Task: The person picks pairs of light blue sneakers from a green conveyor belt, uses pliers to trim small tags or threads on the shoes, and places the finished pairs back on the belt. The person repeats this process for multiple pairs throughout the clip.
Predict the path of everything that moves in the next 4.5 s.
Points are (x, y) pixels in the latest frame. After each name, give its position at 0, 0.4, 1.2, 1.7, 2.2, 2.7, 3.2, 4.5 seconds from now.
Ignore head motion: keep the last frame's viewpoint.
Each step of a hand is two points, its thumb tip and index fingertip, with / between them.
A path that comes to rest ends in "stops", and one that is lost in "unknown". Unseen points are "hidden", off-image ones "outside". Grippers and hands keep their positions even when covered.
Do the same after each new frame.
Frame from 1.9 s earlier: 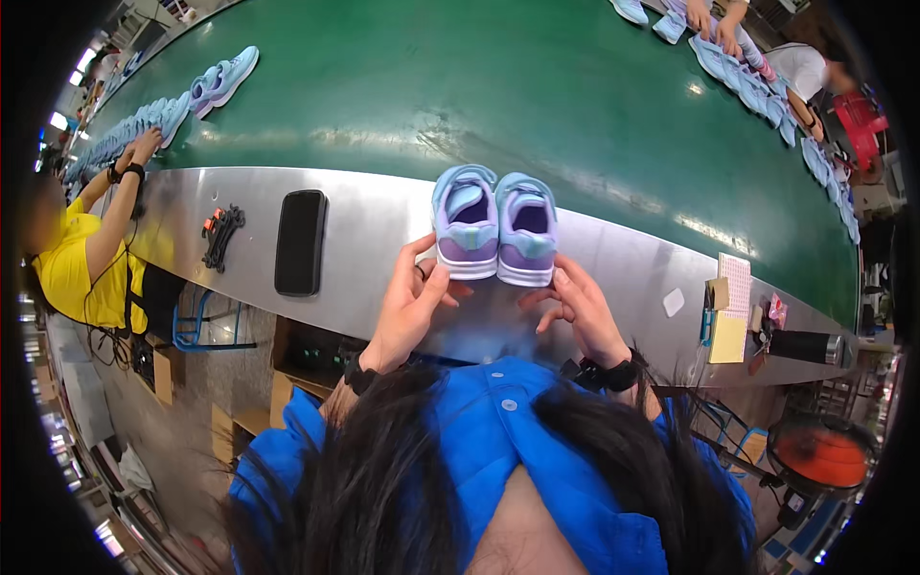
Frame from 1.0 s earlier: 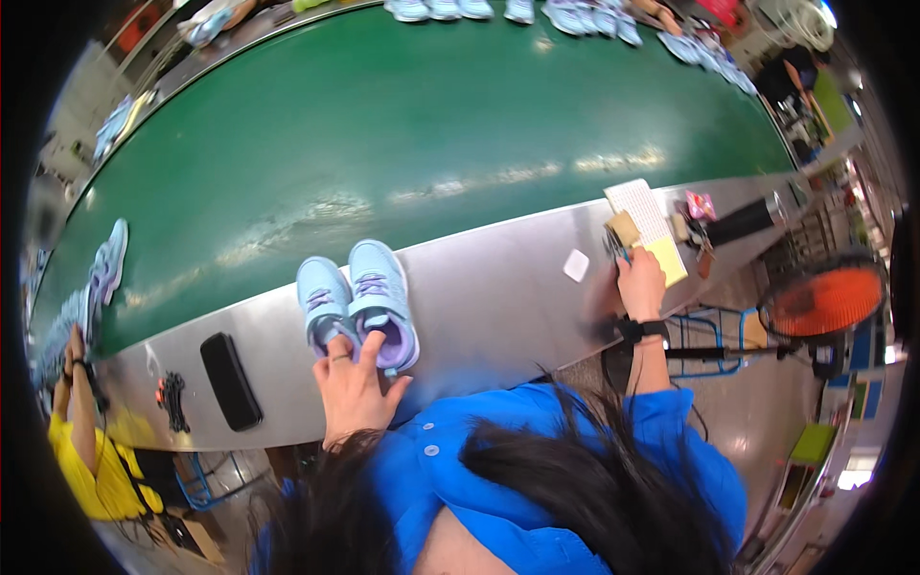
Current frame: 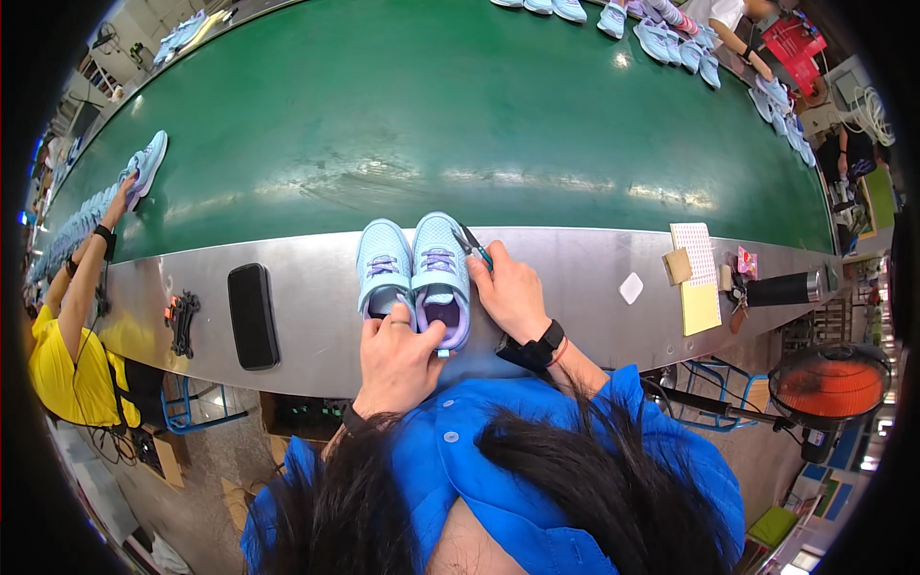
pair of light blue sneakers: (413, 276) (414, 275) (415, 274) (415, 275) (415, 275) (415, 276) (409, 301) (291, 131)
teal-handled pliers: (476, 247) (473, 248) (476, 249) (477, 249) (495, 241) (557, 266) stops
left hand: (444, 357)/(435, 334) (445, 356)/(438, 333) (445, 355)/(438, 333) (442, 354)/(437, 336) (442, 355)/(437, 335) (453, 355)/(440, 335) (432, 374)/(435, 356) (343, 147)/(316, 137)
right hand: (472, 260)/(489, 264) (469, 259)/(486, 264) (472, 259)/(489, 264) (474, 260)/(490, 265) (488, 248)/(498, 255) (553, 274)/(575, 250) (468, 326)/(458, 292) (608, 239)/(618, 214)

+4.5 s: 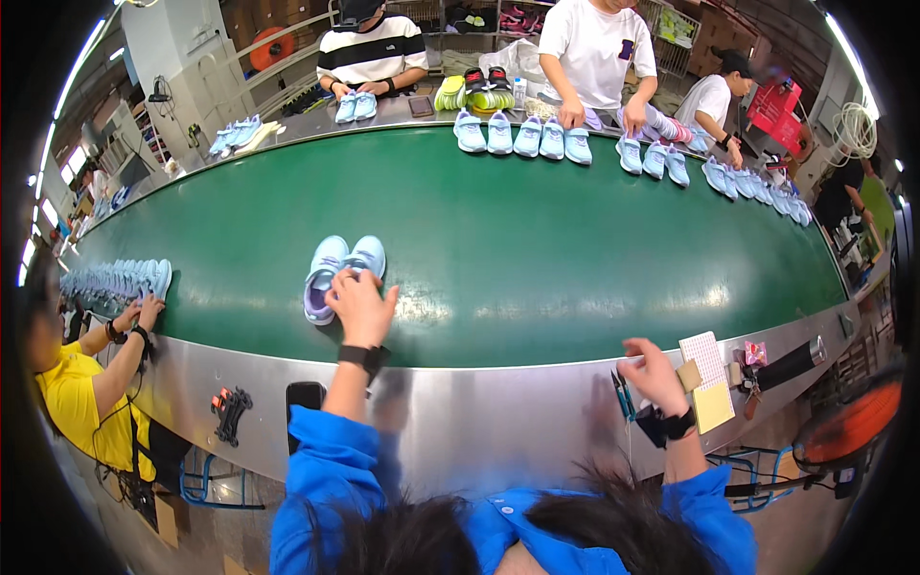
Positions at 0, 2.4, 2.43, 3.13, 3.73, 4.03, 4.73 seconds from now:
pair of light blue sneakers: (345, 273) (317, 287) stops
pair of light blue sneakers: (484, 134) (474, 282) (476, 284) (486, 326) (545, 381) (551, 404) (534, 396)
left hand: (392, 294)/(368, 283) (463, 274)/(450, 275) (463, 276)/(449, 280) (449, 343)/(460, 339) (482, 443)/(468, 402) (501, 464)/(495, 427) (517, 446)/(497, 421)
right hand: (620, 365)/(627, 342) (487, 306)/(500, 299) (490, 305)/(504, 298) (525, 337)/(511, 337) (616, 397)/(608, 354) (604, 425)/(610, 385) (598, 412)/(578, 392)

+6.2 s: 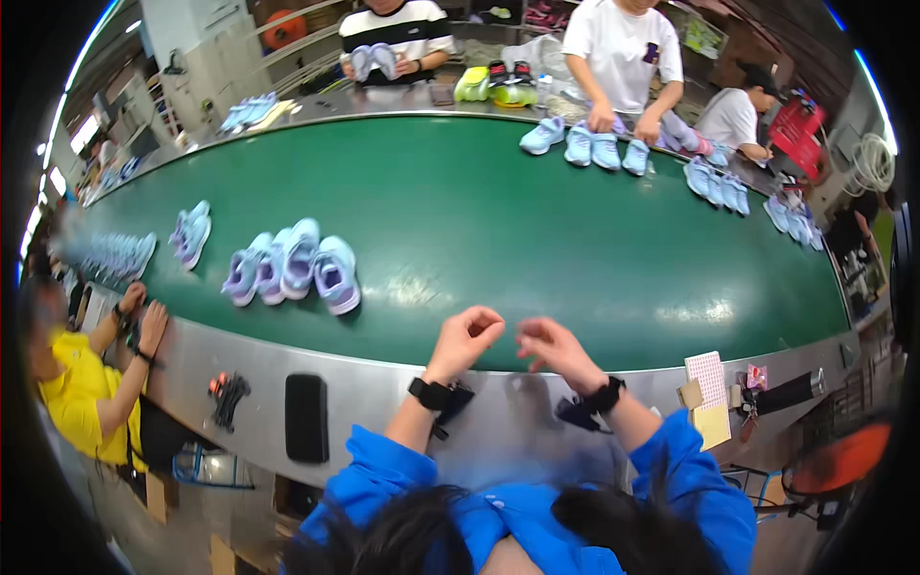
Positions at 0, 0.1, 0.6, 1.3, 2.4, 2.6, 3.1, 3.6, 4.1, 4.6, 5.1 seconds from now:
pair of light blue sneakers: (561, 141) (561, 141) (561, 141) (556, 133) (542, 143) (517, 224) (525, 312) (541, 352) (545, 400) (549, 410) (546, 401)
left hand: (490, 319)/(490, 315) (503, 306)/(502, 308) (484, 316)/(482, 321) (479, 319)/(477, 324) (485, 314)/(479, 320) (452, 300)/(443, 294) (490, 329)/(465, 314) (489, 362)/(506, 356) (478, 437)/(470, 396) (514, 451)/(494, 411) (505, 430)/(501, 406)
right hand: (524, 338)/(520, 326) (531, 265)/(535, 251) (524, 153)/(539, 145) (558, 164)/(575, 158) (543, 169)/(557, 164) (542, 241)/(534, 222) (541, 337)/(556, 319) (565, 349)/(548, 334) (591, 413)/(594, 370) (583, 428)/(603, 390) (589, 414)/(572, 400)

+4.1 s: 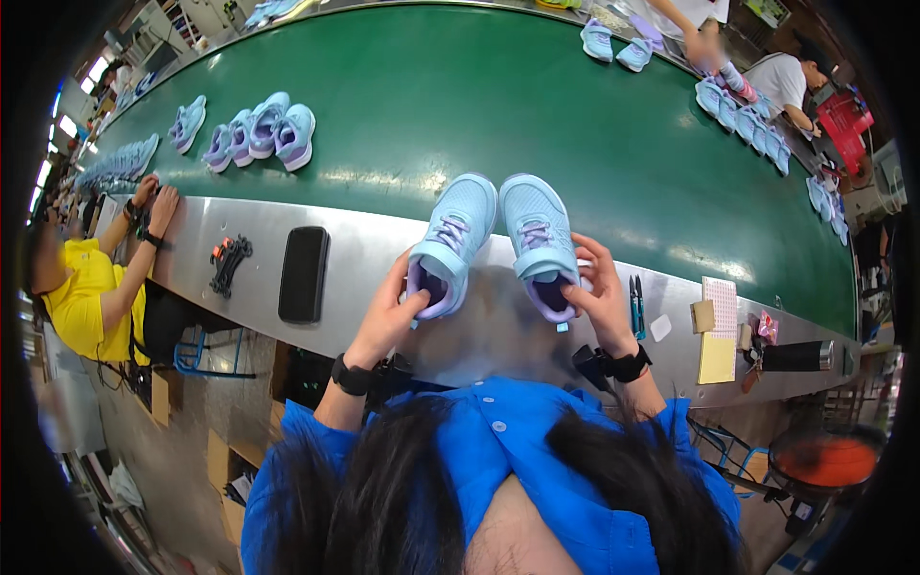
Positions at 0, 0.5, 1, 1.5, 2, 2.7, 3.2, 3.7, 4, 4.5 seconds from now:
pair of light blue sneakers: (497, 244) (508, 270) (510, 263) (518, 266) (432, 190) (345, 134) stops
left hand: (426, 294)/(425, 247) (470, 325)/(447, 265) (457, 288)/(461, 268) (518, 338)/(521, 303) (438, 242)/(421, 206) (516, 201)/(512, 207) (527, 222)/(519, 225) stops
right hand: (563, 290)/(573, 239) (556, 313)/(583, 269) (561, 292)/(547, 277) (583, 290)/(578, 289) (594, 289)/(588, 293) (595, 288)/(590, 292) (594, 287)/(589, 292) (597, 287)/(591, 290) (578, 257)/(568, 262) (539, 220)/(534, 222)

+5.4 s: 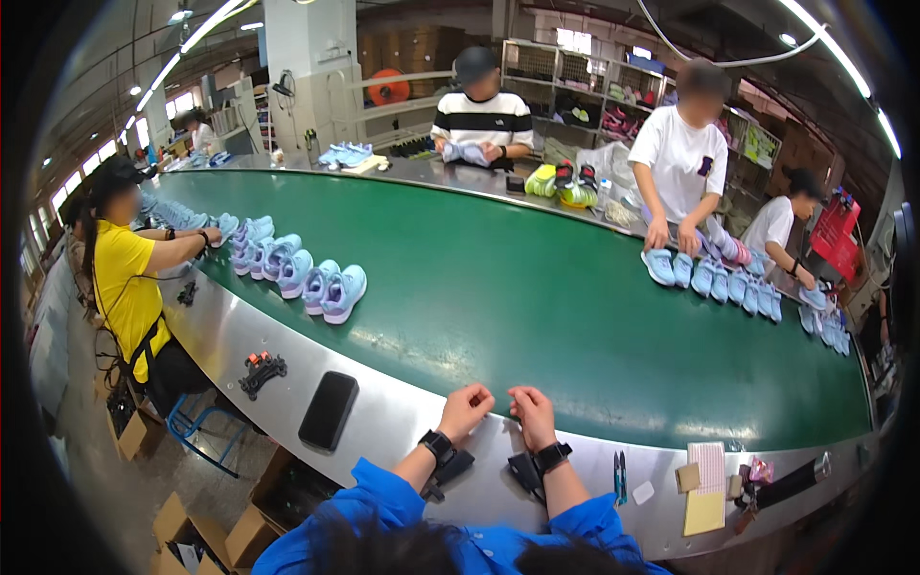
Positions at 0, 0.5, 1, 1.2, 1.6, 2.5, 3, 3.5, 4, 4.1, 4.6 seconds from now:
pair of light blue sneakers: (668, 267) (668, 267) (668, 267) (668, 267) (668, 267) (668, 267) (668, 267) (630, 250) (592, 284) (577, 314) (560, 413)
left hand: (493, 400)/(489, 404) (493, 398)/(489, 401) (494, 398)/(490, 401) (494, 396)/(490, 400) (494, 396)/(490, 400) (489, 401)/(487, 404) (487, 408)/(483, 411) (484, 426)/(478, 426) (488, 417)/(482, 420) (491, 413)/(485, 417) (467, 407)/(468, 402)
right hand: (516, 393)/(510, 393) (520, 389)/(512, 391) (520, 391)/(513, 392) (521, 392)/(514, 393) (522, 393)/(516, 393) (520, 397)/(511, 398) (539, 352)/(538, 345) (613, 267)/(632, 267) (589, 322)/(600, 312) (586, 358)/(592, 341) (608, 391)/(574, 381)

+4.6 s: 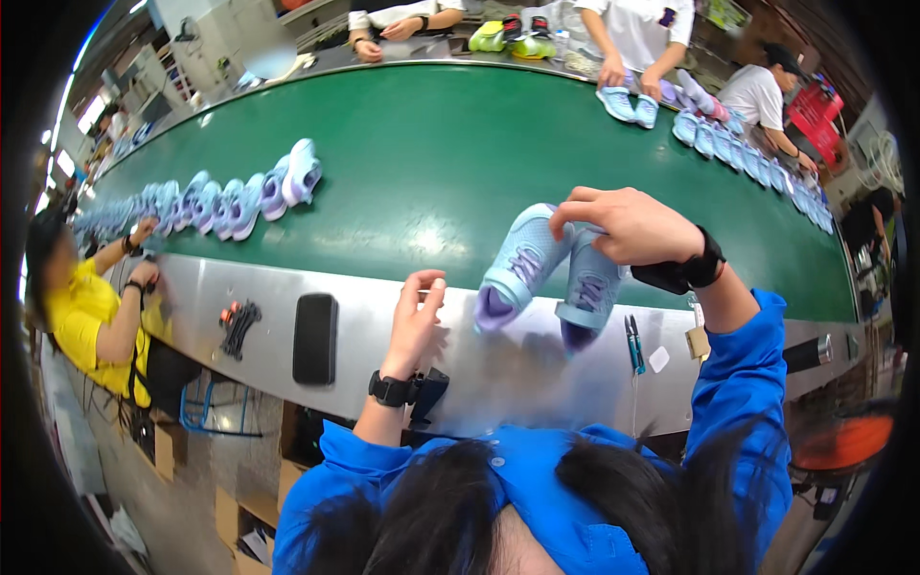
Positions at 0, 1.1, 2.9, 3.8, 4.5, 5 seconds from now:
pair of light blue sneakers: (553, 273) (544, 332) (551, 328) (550, 326) (360, 184) (360, 184)
left hand: (445, 283)/(445, 277) (495, 358)/(505, 343) (501, 360)/(497, 333) (565, 392)/(552, 361) (431, 223)/(418, 221) (510, 269)/(505, 276)
right hand: (602, 241)/(561, 232) (572, 345)/(562, 324) (591, 352)/(583, 321) (594, 341)/(588, 342) (599, 337)/(593, 343) (601, 331)/(594, 338)

